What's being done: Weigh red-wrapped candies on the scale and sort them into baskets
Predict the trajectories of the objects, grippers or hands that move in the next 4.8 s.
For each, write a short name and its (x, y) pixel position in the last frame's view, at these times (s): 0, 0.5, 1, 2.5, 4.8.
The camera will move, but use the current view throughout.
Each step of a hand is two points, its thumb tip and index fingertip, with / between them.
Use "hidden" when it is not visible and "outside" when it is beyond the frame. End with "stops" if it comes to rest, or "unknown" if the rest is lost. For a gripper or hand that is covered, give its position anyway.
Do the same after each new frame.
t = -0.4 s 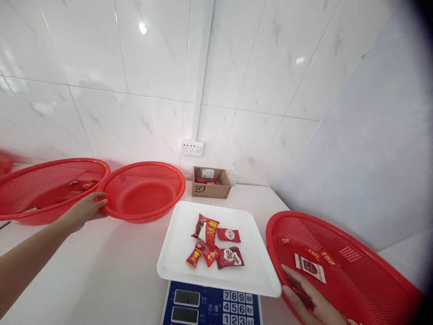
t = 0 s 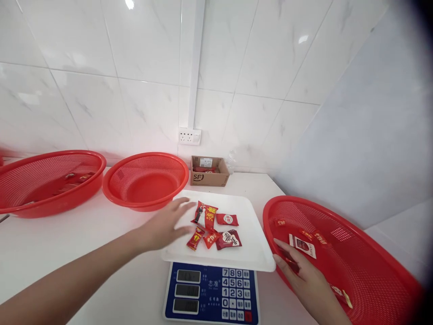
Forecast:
bunch of red and yellow candies: (203, 222) (204, 218) (176, 180) hidden (153, 195)
bunch of red and white candies: (225, 233) (225, 233) (225, 233) (190, 176) (157, 191)
left hand: (190, 227)/(194, 204) (211, 235)/(211, 217) (178, 181)/(181, 175) (197, 178)/(190, 178) (155, 221)/(157, 219)
right hand: (276, 252)/(273, 241) (275, 251)/(272, 241) (275, 254)/(270, 242) (277, 247)/(271, 238) (278, 237)/(279, 234)

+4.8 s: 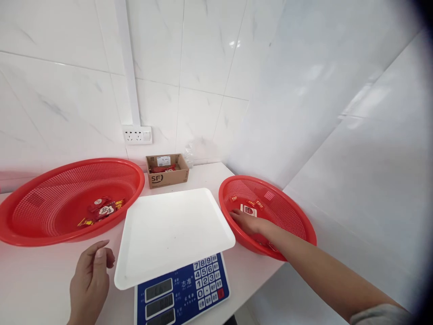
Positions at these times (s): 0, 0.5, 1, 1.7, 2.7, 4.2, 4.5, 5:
red candy with round white label: hidden hidden hidden (176, 226) (168, 237) (182, 235) (182, 234) (173, 233)
dark red candy packet: hidden hidden hidden (194, 214) (191, 226) (192, 236) (192, 234) (189, 224)
small orange-red candy: hidden hidden hidden (160, 233) (151, 255) (165, 259) (166, 257) hidden

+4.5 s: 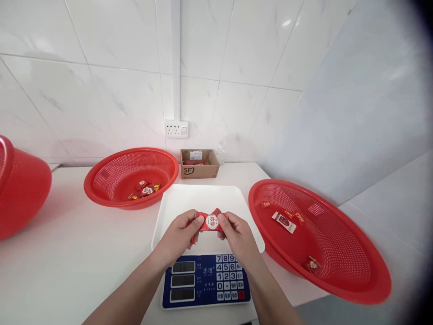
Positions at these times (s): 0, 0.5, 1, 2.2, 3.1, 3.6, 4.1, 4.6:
red candy with round white label: (210, 222) (202, 220) (195, 222) (194, 215) stops
dark red candy packet: (219, 226) (217, 215) (220, 219) (207, 223) stops
small orange-red candy: (194, 239) hidden hidden (190, 228) (213, 256) (215, 264) (213, 255) (227, 229)
left hand: (204, 214)/(199, 229) (196, 214)/(190, 228) (186, 214)/(187, 209) (189, 233)/(195, 218) (215, 271)/(196, 279) (218, 282)/(201, 287) (208, 252)/(200, 271) (205, 242)/(210, 229)
right hand: (219, 213)/(220, 230) (213, 213)/(215, 226) (226, 212)/(223, 212) (205, 235)/(201, 228) (208, 255)/(229, 271) (209, 262)/(230, 278) (216, 248)/(230, 267) (230, 227)/(227, 221)

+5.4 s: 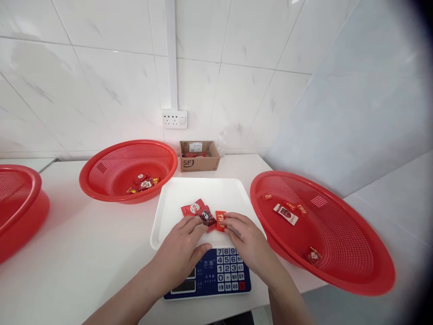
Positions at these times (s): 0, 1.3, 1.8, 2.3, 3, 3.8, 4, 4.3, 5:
small orange-red candy: (221, 221) (224, 213) (224, 213) (224, 213) (224, 213) (222, 218) (222, 218) hidden hidden
white and red snack packet: (286, 214) (286, 214) (283, 209) (285, 218) (219, 228) (209, 199) (208, 199) (210, 197) hidden
left hand: (208, 244)/(212, 229) (174, 240)/(179, 222) (172, 246)/(178, 228) (179, 248)/(183, 231) (206, 240)/(211, 225) (195, 221)/(199, 212) (191, 219)/(201, 207) (201, 229)/(207, 216) (230, 234)/(236, 212)
right hand: (227, 227)/(218, 224) (289, 218)/(281, 205) (282, 211)/(282, 206) (279, 214)/(280, 213) (209, 231)/(207, 222) (213, 224)/(205, 203) (215, 223)/(208, 204) (215, 227)/(206, 211) (278, 212)/(272, 197)

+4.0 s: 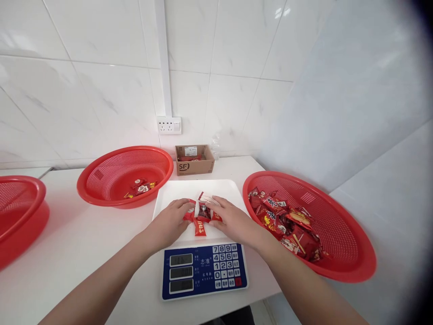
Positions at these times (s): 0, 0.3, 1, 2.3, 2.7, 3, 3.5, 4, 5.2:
red candy with round white label: (189, 213) (194, 207) hidden (186, 204) stops
dark red candy packet: (204, 212) (202, 214) hidden (199, 203) stops
small orange-red candy: (216, 218) hidden hidden (210, 204) stops
small orange-red candy: (200, 228) (200, 230) hidden (195, 215) stops
red, yellow and white candy packet: (270, 219) (270, 219) (270, 219) (298, 210) (326, 198) (285, 193) stops
large red jujube packet: hidden hidden hidden hidden hidden hidden hidden (220, 236) (278, 224)
left hand: (187, 219)/(196, 207) (196, 227)/(203, 215) (224, 230)/(229, 210) unknown
right hand: (210, 222)/(203, 204) (210, 225)/(201, 210) (269, 208)/(263, 195) (303, 215)/(300, 214) (331, 204)/(327, 196) (315, 202)/(311, 189) (269, 220)/(260, 210) (228, 235)/(216, 234) (274, 225)/(276, 220)

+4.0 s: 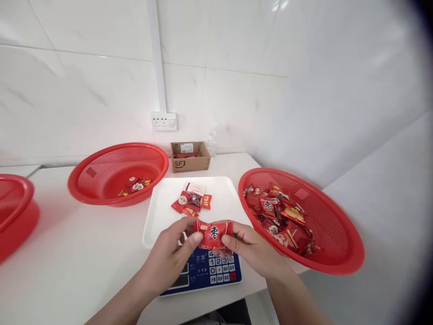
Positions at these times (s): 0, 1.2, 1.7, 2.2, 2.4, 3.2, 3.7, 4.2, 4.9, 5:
red plastic basket: (16, 213) (16, 213) (16, 213) (16, 213) (16, 213) (16, 213) (16, 213) (16, 213) (94, 189) (96, 189)
red plastic basket: (119, 174) hidden hidden outside outside outside stops
large red jujube packet: (214, 234) (272, 220) stops
right hand: (222, 233)/(210, 232) (268, 221)/(270, 216) (267, 223)/(269, 216) (267, 224)/(269, 217) (267, 224)/(269, 217) (265, 223)/(267, 216) stops

